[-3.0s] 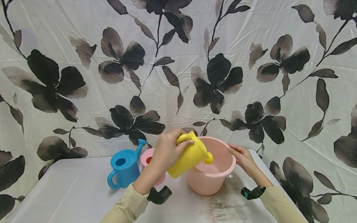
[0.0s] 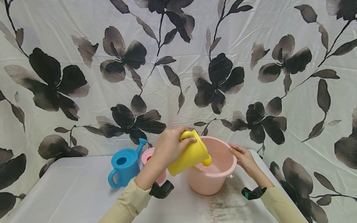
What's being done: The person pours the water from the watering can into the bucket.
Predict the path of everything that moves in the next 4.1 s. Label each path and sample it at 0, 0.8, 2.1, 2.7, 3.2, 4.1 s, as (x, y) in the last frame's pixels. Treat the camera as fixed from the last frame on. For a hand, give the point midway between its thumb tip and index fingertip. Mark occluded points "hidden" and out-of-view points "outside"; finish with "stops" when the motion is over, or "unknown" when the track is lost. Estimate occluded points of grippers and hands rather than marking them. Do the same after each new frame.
yellow watering can: (187, 154) (186, 153) (184, 153) (180, 155) (157, 154) (91, 158)
left hand: (188, 138) (186, 137) (172, 141) (162, 149) (135, 153) (64, 162)

